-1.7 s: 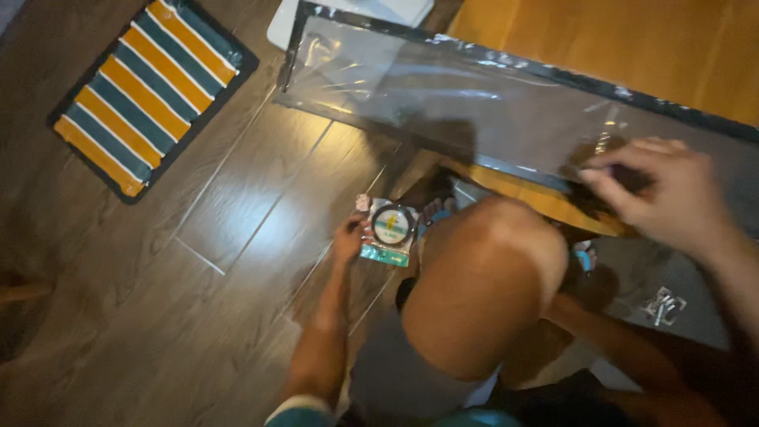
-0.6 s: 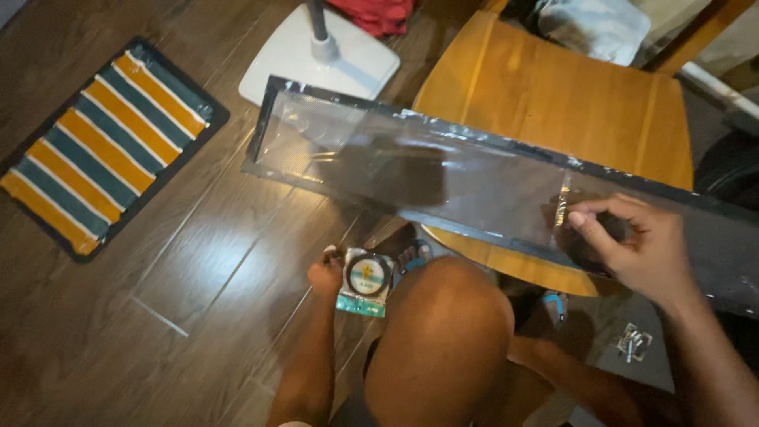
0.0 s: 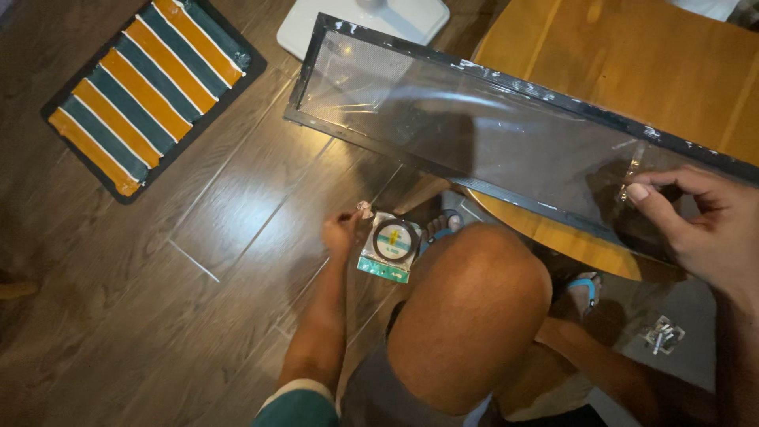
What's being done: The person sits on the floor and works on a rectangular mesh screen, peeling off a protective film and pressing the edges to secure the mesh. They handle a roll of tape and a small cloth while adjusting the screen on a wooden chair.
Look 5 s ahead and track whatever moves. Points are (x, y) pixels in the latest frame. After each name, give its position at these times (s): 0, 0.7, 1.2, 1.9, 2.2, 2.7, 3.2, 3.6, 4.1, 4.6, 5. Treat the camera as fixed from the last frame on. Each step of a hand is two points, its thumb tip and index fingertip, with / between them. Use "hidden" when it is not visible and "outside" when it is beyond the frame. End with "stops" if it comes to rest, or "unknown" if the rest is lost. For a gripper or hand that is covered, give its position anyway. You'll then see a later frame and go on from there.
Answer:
long black-framed mesh screen: (605, 180) (588, 173) (575, 173) (558, 170) (560, 170) (559, 170) (560, 169) (560, 169) (562, 169) (588, 176) (572, 168)
left hand: (362, 207)/(355, 207) (345, 178)/(350, 175) (552, 91)/(549, 68) (523, 104)/(518, 96) (523, 104)/(517, 98) (521, 102)/(515, 96) (522, 102)/(515, 95) (521, 102)/(516, 96) (524, 102)/(525, 89) (593, 151)/(607, 138) (503, 246)/(514, 225)
right hand: (629, 184)/(631, 183) (650, 154)/(652, 148) (554, 108)/(581, 114) (550, 110)/(565, 121) (562, 121)/(557, 120) (568, 121)/(562, 118) (575, 126)/(574, 123) (584, 114)/(579, 119) (627, 125)/(628, 120) (606, 145)/(600, 145) (531, 211)/(628, 109)

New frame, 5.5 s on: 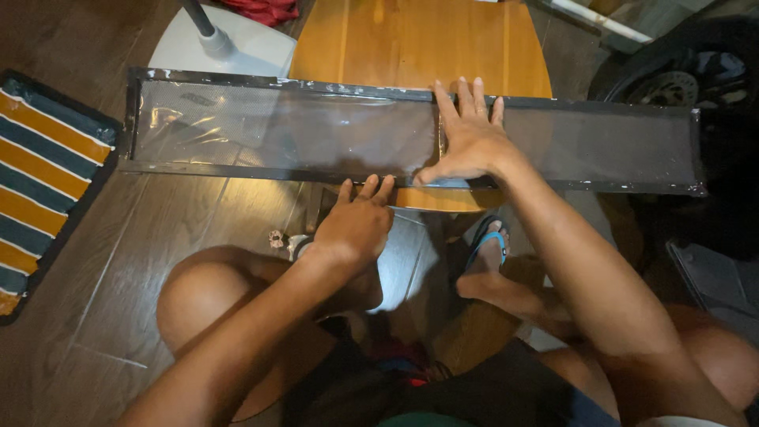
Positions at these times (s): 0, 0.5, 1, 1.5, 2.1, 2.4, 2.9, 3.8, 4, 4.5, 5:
left hand: (381, 223)/(382, 215) (381, 218)/(385, 204) (382, 222)/(383, 212) (379, 222)/(382, 210) (380, 221)/(383, 210) (380, 223)/(382, 214) (376, 224)/(381, 212) (377, 228)/(380, 214) (380, 231)/(383, 204) (389, 159)/(393, 154) (196, 169)/(190, 154)
right hand: (416, 184)/(443, 78) (417, 188)/(440, 80) (421, 184)/(440, 80) (422, 188)/(438, 83) (422, 184)/(442, 85) (420, 179)/(439, 84) (428, 190)/(443, 89) (441, 188)/(462, 117) (452, 187)/(469, 164) (443, 165)/(447, 152) (329, 146)/(309, 116)

